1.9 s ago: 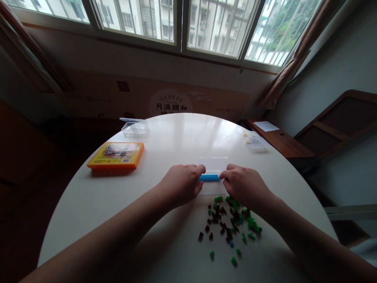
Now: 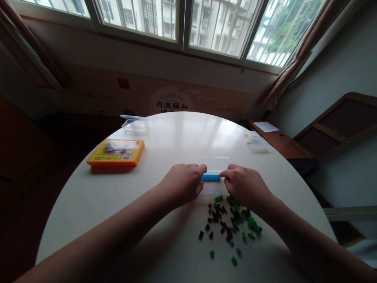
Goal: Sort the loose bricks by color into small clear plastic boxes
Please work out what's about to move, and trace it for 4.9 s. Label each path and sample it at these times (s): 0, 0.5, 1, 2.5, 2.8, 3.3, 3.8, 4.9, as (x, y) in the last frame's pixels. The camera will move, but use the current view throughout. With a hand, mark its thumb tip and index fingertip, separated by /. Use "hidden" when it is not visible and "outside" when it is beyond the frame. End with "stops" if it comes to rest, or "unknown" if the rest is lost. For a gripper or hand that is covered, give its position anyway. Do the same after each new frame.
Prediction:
left hand: (202, 182)/(201, 179) (202, 182)/(201, 179) (206, 183)/(204, 181) (227, 243)/(217, 248) (225, 245)/(217, 249) (226, 246)/(218, 252) (210, 183)/(209, 186) (206, 178)/(206, 180)
right hand: (225, 177)/(219, 177) (225, 177)/(219, 177) (241, 169)/(231, 167) (251, 216)/(254, 223) (250, 214)/(252, 222) (250, 215)/(250, 221) (235, 194)/(232, 199) (226, 183)/(218, 184)

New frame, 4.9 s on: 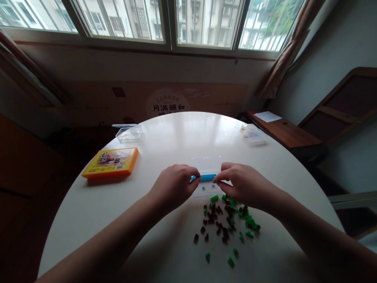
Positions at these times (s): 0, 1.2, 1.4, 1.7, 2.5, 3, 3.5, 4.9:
tiny blue brick: (213, 186) (217, 182) (217, 182) (216, 179) stops
right hand: (220, 184)/(212, 185) (224, 179)/(217, 182) (224, 181)/(216, 185) (224, 181)/(221, 186) (221, 179)/(220, 182) stops

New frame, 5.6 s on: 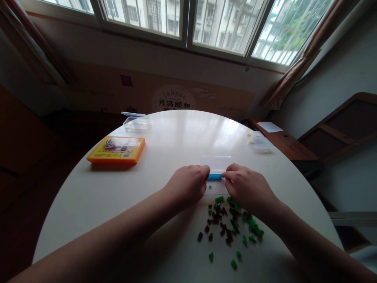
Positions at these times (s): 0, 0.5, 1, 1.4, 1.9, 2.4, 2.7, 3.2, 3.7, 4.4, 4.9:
tiny blue brick: (210, 187) (210, 187) (210, 187) (210, 187) (214, 186) (220, 183) stops
left hand: (203, 180)/(204, 183) (203, 181)/(204, 183) (204, 184)/(207, 185) (203, 187)/(209, 187) (204, 189)/(214, 188) (203, 185)/(209, 186) (202, 185)/(210, 186) (203, 186)/(210, 188) (203, 186)/(210, 189) stops
right hand: (227, 179)/(222, 179) (227, 179)/(222, 179) (242, 177)/(231, 176) (232, 183)/(219, 182) (229, 188)/(214, 187) (229, 184)/(218, 186) (233, 179)/(223, 181) (231, 183)/(221, 185) stops

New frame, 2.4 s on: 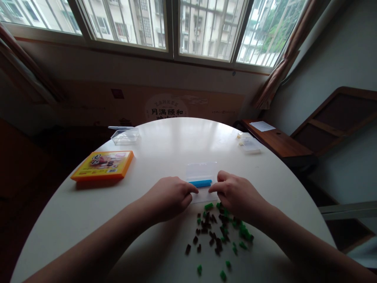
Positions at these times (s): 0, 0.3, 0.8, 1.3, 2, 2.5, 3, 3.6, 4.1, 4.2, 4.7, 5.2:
left hand: (190, 195)/(198, 194) (190, 195)/(199, 195) (191, 196)/(200, 196) (191, 196)/(199, 197) (191, 197)/(198, 198) (191, 197)/(198, 199) (191, 198)/(198, 199) (191, 198)/(197, 199) (192, 200)/(197, 201) stops

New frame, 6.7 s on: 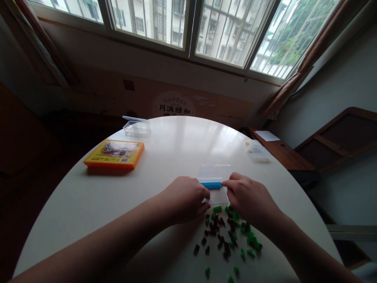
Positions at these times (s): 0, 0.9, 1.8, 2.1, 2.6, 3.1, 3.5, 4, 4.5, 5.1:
left hand: (207, 205)/(206, 206) (206, 205)/(206, 205) (206, 205)/(207, 206) (206, 206)/(207, 206) (206, 205)/(207, 206) (206, 205)/(208, 206) (208, 201)/(207, 203) (219, 193)/(212, 192) (207, 198)/(209, 183) (208, 196)/(208, 180)
right hand: (230, 189)/(223, 190) (229, 190)/(222, 191) (229, 188)/(224, 192) (229, 189)/(225, 194) (229, 189)/(226, 195) (234, 183)/(225, 179) (234, 172)/(228, 156) (232, 183)/(226, 178) (227, 200)/(223, 195) (224, 200)/(223, 198)

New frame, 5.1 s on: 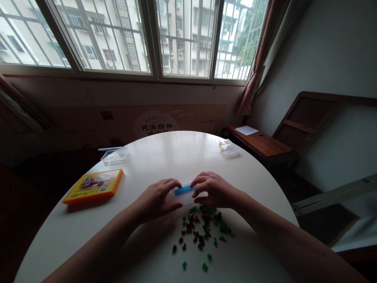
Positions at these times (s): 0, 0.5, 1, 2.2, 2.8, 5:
clear plastic box with hinged lid: (187, 194) (193, 187) (225, 173) (236, 159) stops
left hand: (181, 203)/(182, 189) (169, 177)/(172, 176) (168, 176)/(172, 174) (169, 175)/(172, 176) (168, 175)/(172, 177) (167, 181)/(169, 183)
right hand: (196, 202)/(194, 201) (200, 191)/(192, 185) (233, 179)/(225, 175) (247, 160)/(241, 159) (246, 160)/(241, 157) outside

